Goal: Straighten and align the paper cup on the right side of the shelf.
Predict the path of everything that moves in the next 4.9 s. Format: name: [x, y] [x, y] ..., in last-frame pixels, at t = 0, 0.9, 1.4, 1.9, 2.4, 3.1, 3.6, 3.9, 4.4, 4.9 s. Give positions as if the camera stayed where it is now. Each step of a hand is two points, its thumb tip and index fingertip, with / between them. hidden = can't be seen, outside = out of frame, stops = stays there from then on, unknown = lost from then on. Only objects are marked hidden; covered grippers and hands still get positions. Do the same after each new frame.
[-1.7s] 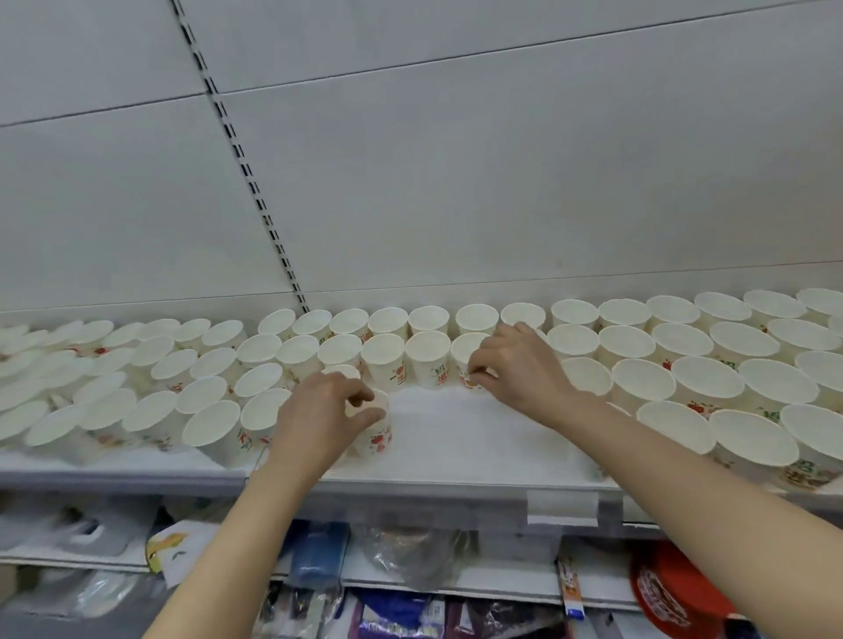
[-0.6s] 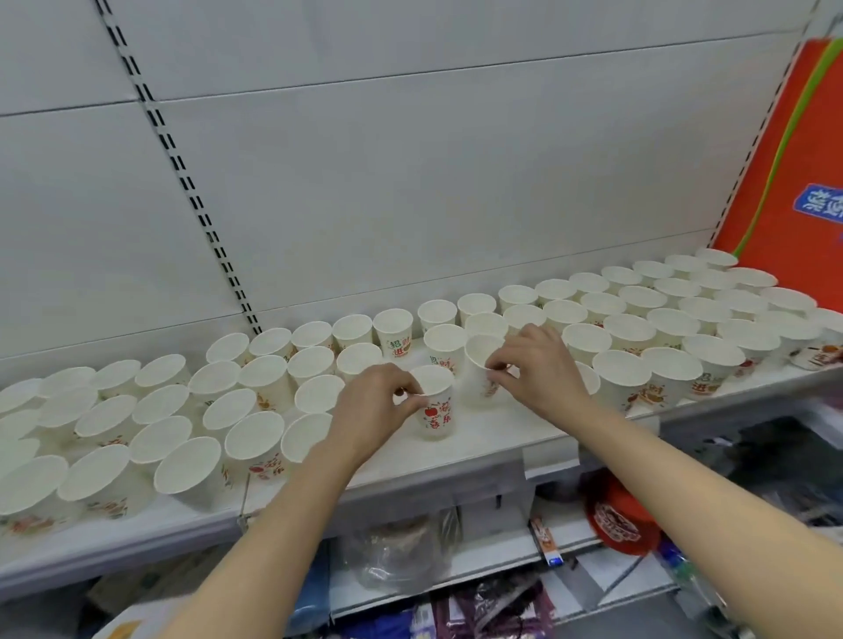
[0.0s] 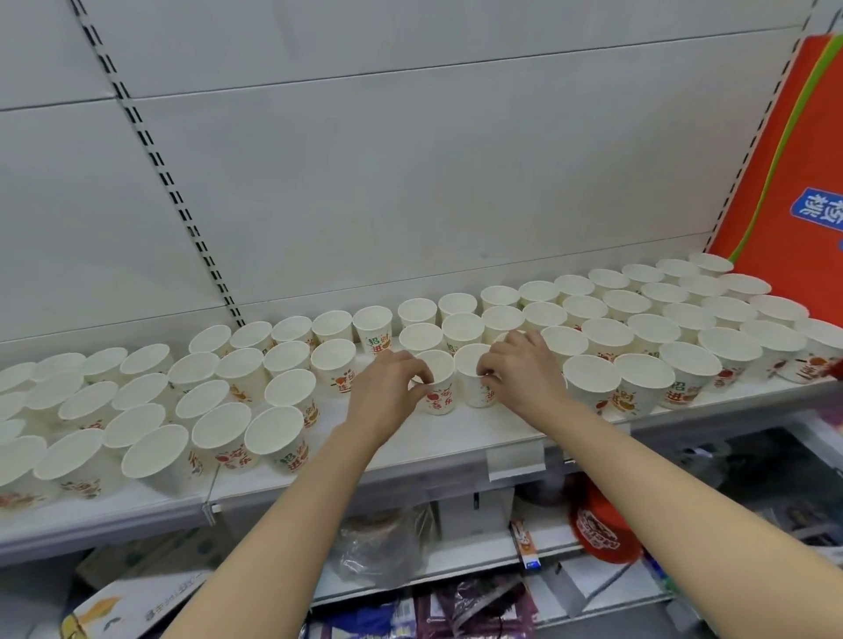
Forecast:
white printed paper cup: [278, 439] [268, 439] [220, 427] [402, 417] [435, 421] [401, 402] stops
white printed paper cup: [292, 397] [292, 397] [315, 385] [482, 405] [492, 408] stops
white printed paper cup: [332, 325] [332, 325] [332, 325] [332, 325] [332, 325] [332, 325] [342, 325] stops
white printed paper cup: [335, 365] [335, 365] [335, 365] [335, 365] [335, 365] [335, 365] [335, 365] [335, 365] [329, 361] [372, 355]
white printed paper cup: [287, 360] [287, 360] [287, 360] [287, 360] [287, 360] [287, 360] [287, 360] [287, 360] [294, 362] [333, 360]
left hand: [432, 381]/[430, 380] [268, 461]/[262, 452] [233, 425]/[229, 419] [404, 417]/[400, 415] [436, 430]/[431, 421] [346, 372]/[342, 351] [325, 328]/[336, 328] [344, 328]/[350, 329] [286, 370]/[292, 365] [331, 369]/[334, 360]
right hand: [495, 383]/[490, 381] [339, 394]/[336, 384] [313, 401]/[314, 398] [479, 416]/[484, 411] [486, 423]/[492, 417] [406, 342]/[410, 341] [381, 325]/[376, 319] [395, 333]/[389, 329] [339, 364]/[341, 365] [394, 358]/[389, 361]

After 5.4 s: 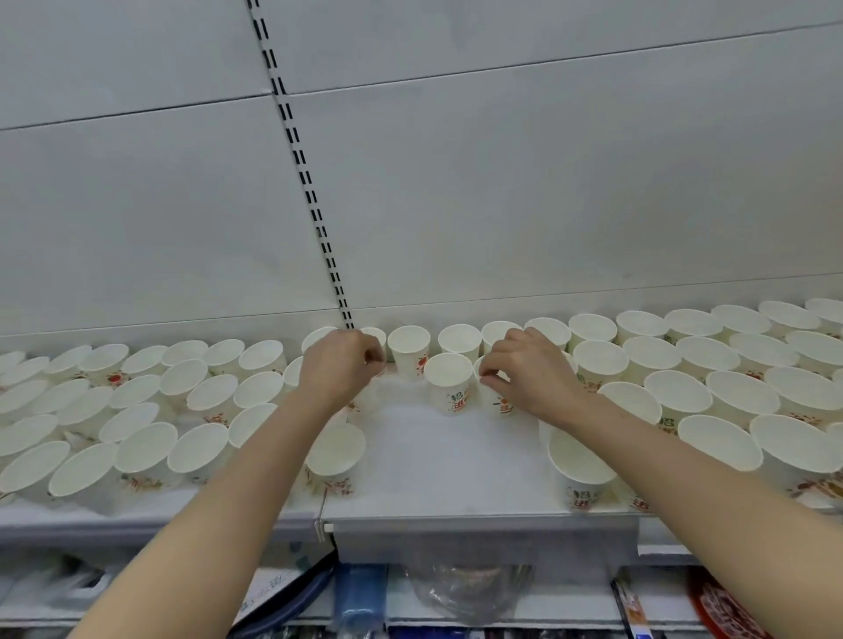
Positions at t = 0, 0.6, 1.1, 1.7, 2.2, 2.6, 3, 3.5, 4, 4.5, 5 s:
white printed paper cup: [353, 381] [353, 381] [353, 381] [358, 381] [399, 413] [445, 431] [449, 427] [442, 420] stops
white printed paper cup: [336, 457] [336, 457] [336, 457] [331, 458] [451, 439] [497, 435] [501, 430] [501, 424] stops
white printed paper cup: [277, 467] [277, 467] [277, 467] [277, 467] [277, 467] [277, 467] [277, 467] [288, 464] [245, 473] [350, 468] [422, 465]
white printed paper cup: [319, 417] [319, 417] [319, 417] [319, 417] [319, 417] [319, 417] [319, 417] [319, 417] [310, 427] [421, 466] [508, 469]
left hand: [377, 361]/[381, 361] [357, 335]/[356, 337] [393, 349]/[383, 350] [351, 381]/[352, 381] [398, 397]/[400, 400] [444, 439]/[447, 414] [440, 421]/[439, 420] [302, 473]/[289, 455] [230, 489]/[226, 490] [340, 492]/[319, 487] [408, 488]/[405, 470]
right hand: [486, 379]/[490, 378] [409, 346]/[409, 337] [416, 350]/[420, 351] [321, 485]/[334, 462] [463, 452]/[463, 453] [511, 461]/[515, 451] [520, 430]/[520, 437] [449, 451]/[454, 449] [328, 445]/[322, 438] [435, 481]/[439, 483] [525, 487]/[526, 488]

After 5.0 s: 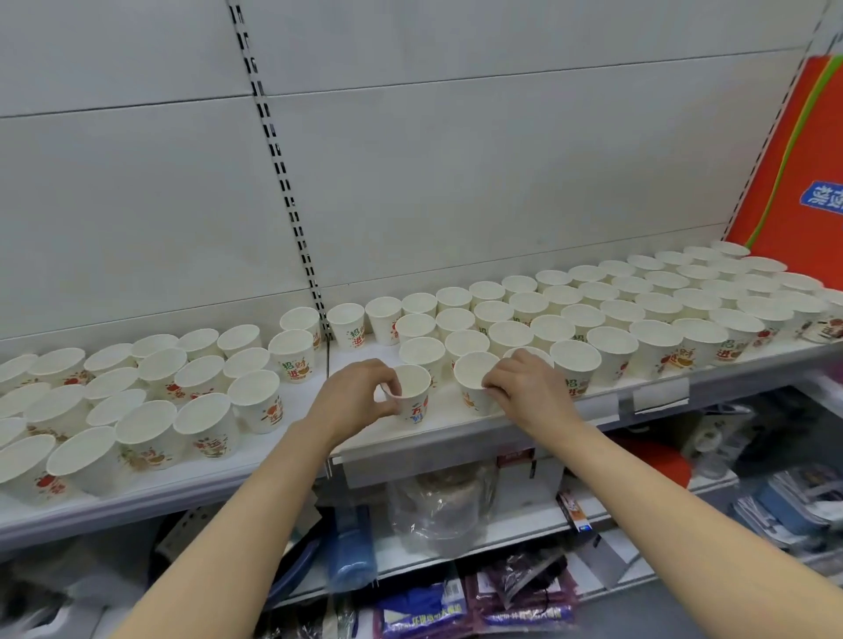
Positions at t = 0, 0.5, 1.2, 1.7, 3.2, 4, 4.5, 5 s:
white printed paper cup: [410, 393] [431, 392] [443, 388] [394, 375] stops
white printed paper cup: [477, 381] [468, 386] [466, 389] [505, 397] stops
white printed paper cup: [292, 354] [292, 354] [292, 354] [300, 351] [374, 345] [373, 346] [369, 346] [366, 344]
white printed paper cup: [257, 399] [257, 399] [257, 399] [257, 399] [257, 399] [331, 353] [328, 349] [327, 340]
left hand: [403, 408]/[398, 395] [438, 398]/[430, 396] [447, 396]/[436, 379] [290, 353]/[291, 339] [298, 327]/[294, 315] [329, 352]/[326, 347] [326, 347]/[326, 340] [299, 358]/[299, 347]
right hand: [491, 391]/[492, 390] [475, 398]/[488, 394] [475, 391]/[485, 387] [395, 348]/[398, 347] [390, 352]/[385, 346] [391, 342]/[385, 342] [383, 347]/[378, 349] [363, 348]/[360, 340]

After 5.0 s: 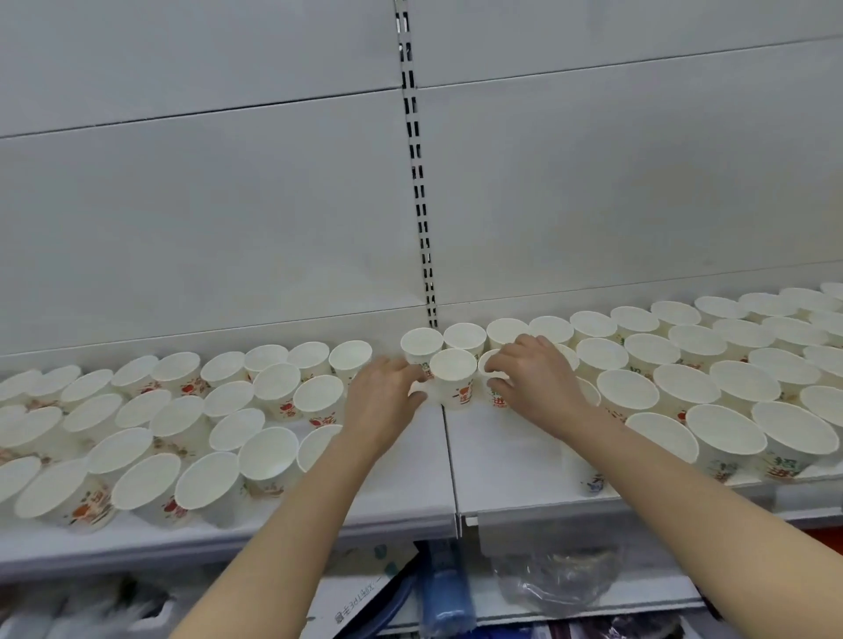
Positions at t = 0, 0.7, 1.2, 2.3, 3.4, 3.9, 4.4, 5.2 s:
white printed paper cup: [371, 389] [374, 393] [435, 411] [512, 417] stops
white printed paper cup: [320, 449] [331, 447] [375, 422] [464, 418] [456, 410] stops
white printed paper cup: [269, 461] [269, 461] [269, 461] [269, 461] [270, 440] [341, 431] [474, 472] [477, 473]
white printed paper cup: [320, 401] [320, 401] [320, 401] [320, 401] [313, 406] [405, 444] [534, 477] [536, 476]
left hand: [423, 390]/[423, 376] [334, 457]/[328, 455] [372, 421]/[369, 426] [467, 419]/[465, 413] [259, 439]/[262, 439] [344, 441]/[343, 441] [492, 472]/[488, 466] [487, 473]/[481, 463]
right hand: [496, 384]/[494, 375] [398, 412]/[388, 395] [448, 418]/[448, 414] [529, 438]/[526, 429] [328, 419]/[324, 409] [417, 449]/[420, 448] [538, 479]/[544, 479] [531, 477]/[534, 463]

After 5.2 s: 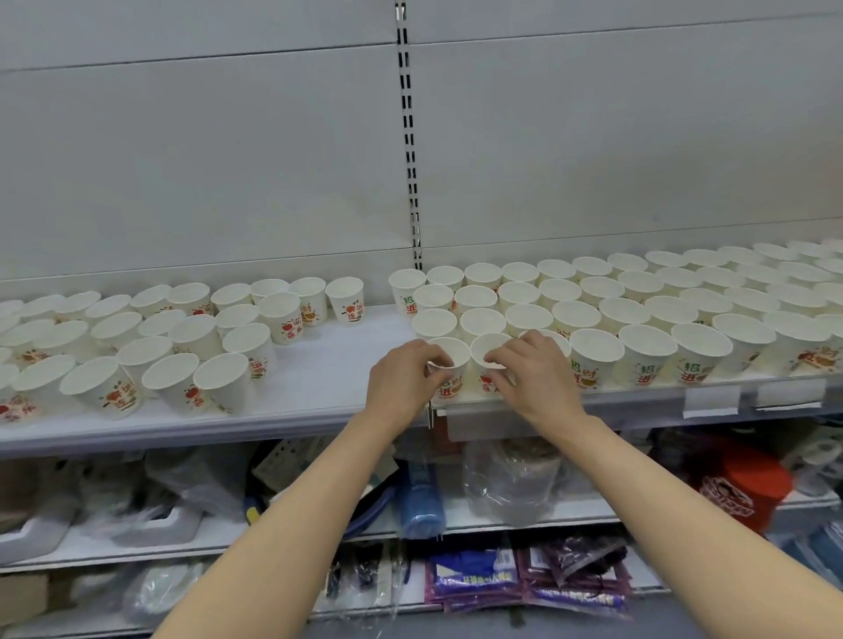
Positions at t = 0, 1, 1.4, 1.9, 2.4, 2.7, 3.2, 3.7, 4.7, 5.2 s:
white printed paper cup: [447, 368] hidden hidden hidden [429, 362] [429, 362] hidden hidden hidden hidden
white printed paper cup: [491, 364] hidden hidden hidden [450, 350] [450, 350] hidden hidden hidden hidden
white printed paper cup: [345, 299] [344, 297] [353, 294] [359, 293] stops
white printed paper cup: [308, 299] [316, 297] [330, 301] [322, 292] stops
white printed paper cup: [224, 382] [224, 382] [224, 382] [224, 382] [219, 377] [248, 369] [366, 326] [393, 316] [389, 312] [393, 305]
white printed paper cup: [249, 349] [249, 349] [249, 349] [249, 349] [249, 349] [249, 339] [309, 329] [352, 316] [346, 307] [335, 305]
left hand: [454, 367]/[450, 362] [309, 297]/[307, 288] [318, 287]/[325, 288] [302, 285]/[305, 276] [202, 337]/[206, 337] [235, 342]/[239, 333] [309, 324]/[309, 326] [353, 312]/[354, 315] [351, 315]/[352, 304] [275, 313]/[279, 306]
right hand: [489, 372]/[492, 360] [353, 310]/[349, 298] [361, 305]/[358, 302] [359, 300]/[355, 291] [233, 393]/[234, 378] [257, 380]/[262, 376] [378, 330]/[377, 328] [408, 326]/[404, 324] [388, 320]/[392, 315] [331, 306]/[329, 296]

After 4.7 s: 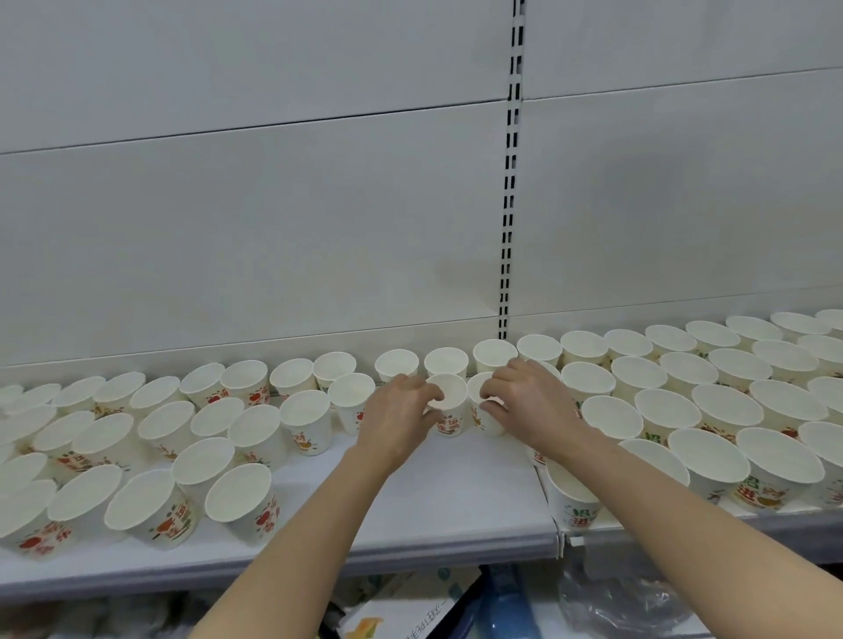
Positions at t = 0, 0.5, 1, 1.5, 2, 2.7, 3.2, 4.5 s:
white printed paper cup: [352, 399] [355, 400] [376, 402] [383, 404] [473, 443] [499, 445] [495, 448] [499, 433]
white printed paper cup: [335, 368] [335, 368] [335, 368] [343, 374] [383, 398] [449, 447] [449, 447] [445, 428]
white printed paper cup: [242, 501] [242, 501] [242, 501] [242, 501] [242, 501] [242, 501] [242, 501] [322, 504]
white printed paper cup: [307, 420] [307, 420] [307, 420] [307, 420] [307, 420] [307, 420] [307, 420] [376, 467]
left hand: [441, 404]/[440, 390] [348, 401]/[351, 390] [373, 398]/[376, 395] [337, 378]/[340, 365] [384, 403]/[378, 404] [451, 453]/[449, 450] [441, 457]/[438, 431] [306, 505]/[292, 507]
right hand: [486, 410]/[493, 404] [413, 390]/[411, 379] [401, 401]/[388, 387] [399, 411]/[398, 407] [485, 461]/[484, 450] [518, 464]/[516, 462] [494, 455]/[499, 447] [387, 479]/[393, 479]

